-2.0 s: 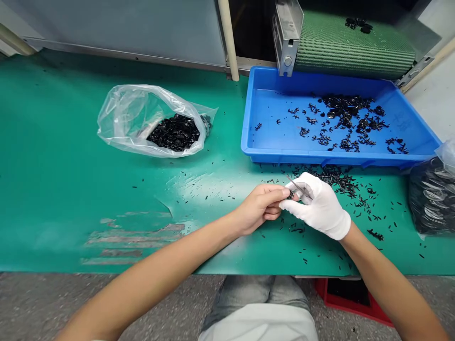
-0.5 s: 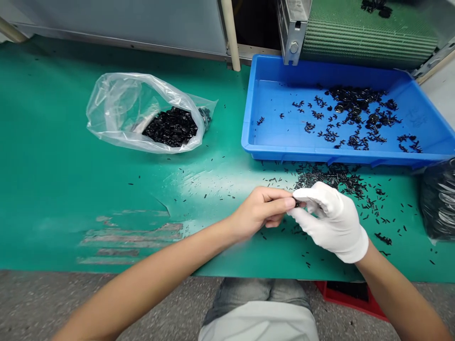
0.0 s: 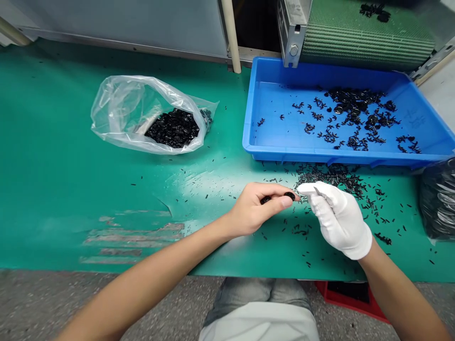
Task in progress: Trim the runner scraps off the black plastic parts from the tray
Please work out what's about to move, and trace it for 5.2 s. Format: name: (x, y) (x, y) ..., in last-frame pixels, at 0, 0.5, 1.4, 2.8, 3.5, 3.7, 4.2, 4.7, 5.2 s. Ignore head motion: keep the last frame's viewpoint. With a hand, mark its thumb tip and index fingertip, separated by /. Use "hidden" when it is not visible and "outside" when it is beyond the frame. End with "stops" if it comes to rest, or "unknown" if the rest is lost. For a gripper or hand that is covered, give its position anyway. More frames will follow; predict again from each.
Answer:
thin metal trimming knife: (320, 195) (329, 205) (326, 240) (350, 181) (305, 211) (304, 210) (311, 204) (314, 203) (300, 207)
black oval plastic part: hidden hidden hidden (332, 104) (293, 217) (291, 213) (279, 213) (279, 203) (282, 209)
left hand: (298, 201)/(295, 206) (292, 201)/(292, 201) (285, 199)/(297, 204) (332, 112)/(329, 110) (296, 223)/(294, 213) (292, 220)/(285, 219) (283, 220)/(279, 220) (281, 208)/(282, 208) (287, 215)/(288, 217)
right hand: (309, 202)/(294, 192) (305, 205)/(296, 186) (296, 216)/(283, 239) (368, 142)/(346, 147) (284, 227)/(280, 227) (285, 223)/(277, 216) (300, 208)/(285, 202) (294, 209)/(284, 193) (290, 215)/(274, 202)

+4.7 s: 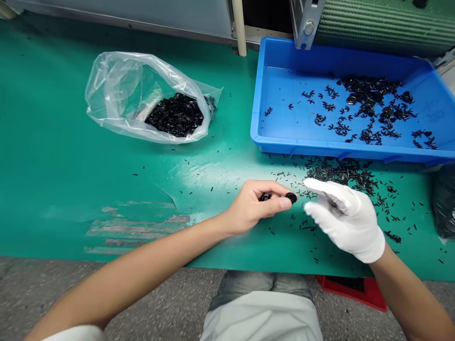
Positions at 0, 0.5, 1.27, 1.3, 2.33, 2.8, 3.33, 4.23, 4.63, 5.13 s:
thin metal trimming knife: (330, 200) (313, 203) (333, 216) (332, 216) (356, 187) (355, 174) (361, 182) (328, 194) (325, 204) (322, 208)
black oval plastic part: hidden hidden hidden hidden hidden hidden hidden (310, 192) (305, 200) (312, 206)
left hand: (294, 204)/(293, 203) (301, 211)/(300, 213) (296, 204)/(301, 198) (296, 205)/(302, 198) (336, 88)/(337, 93) (372, 56)/(365, 57) unknown
right hand: (307, 205)/(297, 188) (302, 211)/(286, 197) (306, 204)/(297, 189) (306, 205)/(296, 189) (368, 147)/(344, 153) (362, 140)/(343, 146) (376, 140)/(354, 142) (307, 199)/(297, 187) (303, 208)/(298, 202) (303, 207)/(296, 199)

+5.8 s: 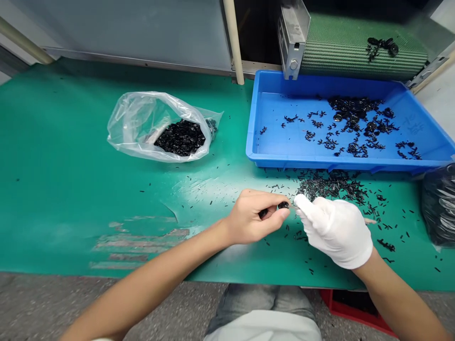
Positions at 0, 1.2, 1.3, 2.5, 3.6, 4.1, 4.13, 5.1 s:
thin metal trimming knife: (333, 214) (344, 190) (345, 187) (302, 206) (301, 212) (327, 215) (327, 215) (325, 218)
black oval plastic part: hidden hidden hidden (291, 209) (279, 207) (278, 211) (278, 212) (274, 196)
left hand: (288, 210)/(290, 215) (339, 110)/(334, 116) (353, 107)/(347, 113) (295, 215)/(295, 215) (281, 212)/(281, 218) (280, 216)/(279, 223) (280, 217)/(279, 223) (279, 204)/(278, 202)
right hand: (304, 209)/(297, 201) (357, 153)/(337, 161) (358, 152)/(338, 160) (286, 215)/(279, 209) (301, 214)/(289, 206) (302, 215)/(291, 203) (302, 215)/(291, 203) (312, 189)/(302, 199)

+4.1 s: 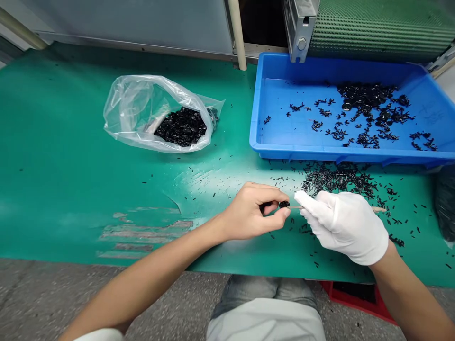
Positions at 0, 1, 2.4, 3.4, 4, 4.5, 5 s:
thin metal trimming knife: (337, 208) (335, 212) (368, 161) (309, 215) (336, 205) (343, 208) (321, 238)
black oval plastic part: (284, 205) (280, 188) hidden hidden hidden hidden hidden
black oval plastic part: hidden hidden (347, 153) hidden (288, 201) stops
left hand: (286, 210)/(285, 216) (285, 196)/(284, 194) (363, 152)/(339, 149) (302, 224)/(279, 225) (296, 208)/(300, 202) (293, 205)/(298, 200) (294, 205)/(297, 204)
right hand: (309, 209)/(298, 195) (321, 181)/(310, 192) (352, 162)/(347, 145) (300, 219)/(283, 213) (308, 205)/(298, 191) (307, 202)/(299, 188) (296, 212)/(294, 235)

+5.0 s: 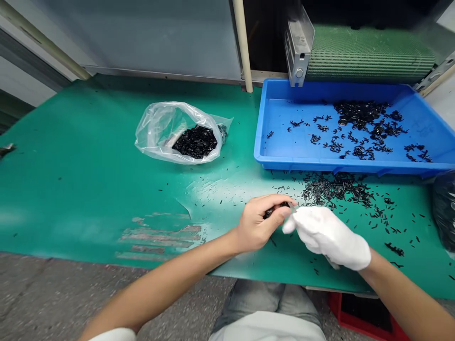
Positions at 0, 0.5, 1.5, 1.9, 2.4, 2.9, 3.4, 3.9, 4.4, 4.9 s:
thin metal trimming knife: (316, 240) (344, 198) (351, 171) (305, 213) (304, 217) (326, 212) (304, 215) (339, 204) (348, 191) (357, 188)
black oval plastic part: hidden hidden (338, 166) (317, 185) (289, 210) (281, 208) (280, 203) hidden hidden hidden
left hand: (292, 209)/(295, 209) (311, 155)/(291, 176) (347, 166)/(334, 166) (304, 218)/(295, 216) (294, 216)/(293, 221) (285, 211)/(287, 215) (285, 208)/(289, 208) (282, 161)/(268, 184) (360, 118)/(353, 123) (362, 118)/(359, 118)
right hand: (293, 216)/(292, 237) (350, 162)/(334, 169) (338, 172)/(331, 154) (297, 219)/(287, 219) (296, 217)/(291, 203) (307, 213)/(292, 203) (295, 213)/(290, 220) (336, 170)/(324, 176) (351, 159)/(333, 164) (370, 154)/(351, 154)

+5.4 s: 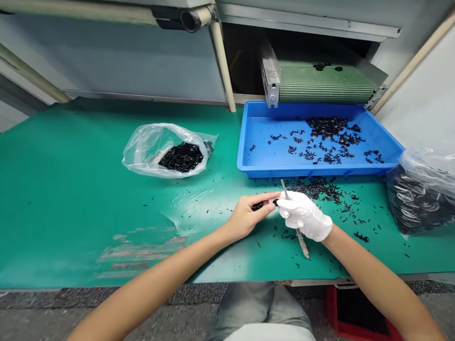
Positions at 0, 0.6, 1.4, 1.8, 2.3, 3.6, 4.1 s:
thin metal trimming knife: (295, 220) (288, 220) (292, 216) (287, 200) (281, 208) (275, 213) (299, 213)
black oval plastic part: (276, 202) (274, 203) (272, 199) (274, 203) (273, 207) (261, 207) (263, 201)
left hand: (275, 205)/(280, 196) (273, 209)/(276, 200) (273, 197)/(265, 211) (271, 198)/(266, 214) (275, 209)/(265, 217) (263, 208)/(267, 217) (264, 203)/(268, 204)
right hand: (276, 201)/(281, 207) (274, 200)/(280, 211) (272, 202)/(271, 196) (272, 209)/(270, 203) (275, 211)/(264, 208) (273, 212)/(267, 214) (291, 185)/(284, 194)

